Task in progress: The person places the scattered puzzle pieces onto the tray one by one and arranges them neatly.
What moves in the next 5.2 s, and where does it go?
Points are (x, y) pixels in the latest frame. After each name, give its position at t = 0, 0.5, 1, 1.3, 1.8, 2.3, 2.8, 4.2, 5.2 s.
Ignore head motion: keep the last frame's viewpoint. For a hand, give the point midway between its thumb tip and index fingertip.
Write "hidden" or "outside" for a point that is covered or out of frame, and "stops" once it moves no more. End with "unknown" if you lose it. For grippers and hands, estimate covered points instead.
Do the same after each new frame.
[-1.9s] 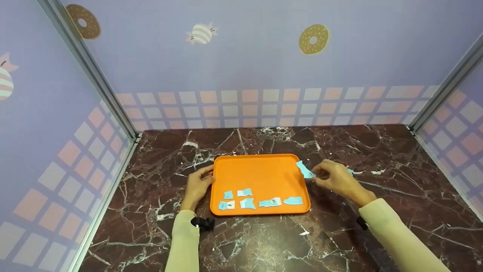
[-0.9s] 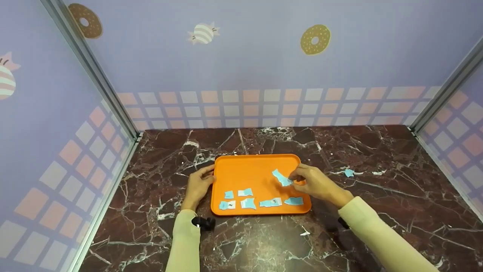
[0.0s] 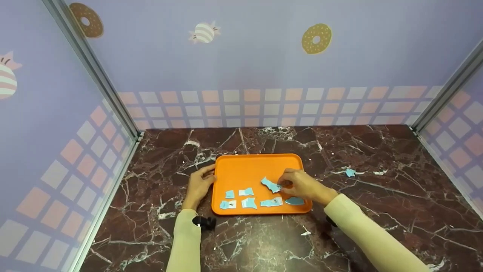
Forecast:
right hand: (276, 184) (275, 185) (276, 185) (274, 184) (274, 184) (279, 179) (293, 172) (343, 164) (346, 169)

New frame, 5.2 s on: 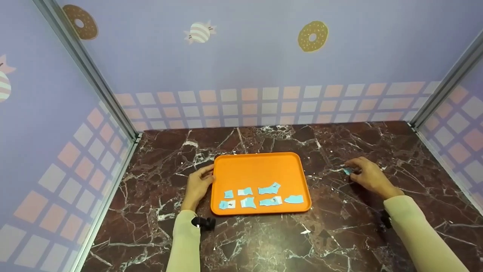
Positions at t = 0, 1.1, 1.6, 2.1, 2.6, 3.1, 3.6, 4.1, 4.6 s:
small light blue paper puzzle piece: (348, 172) (348, 170) (348, 171) (345, 173) (333, 175) (317, 176) (301, 182) (293, 186) (293, 188)
right hand: (345, 167) (348, 169) (347, 171) (343, 171) (332, 172) (314, 175) (299, 180) (291, 184) (290, 186)

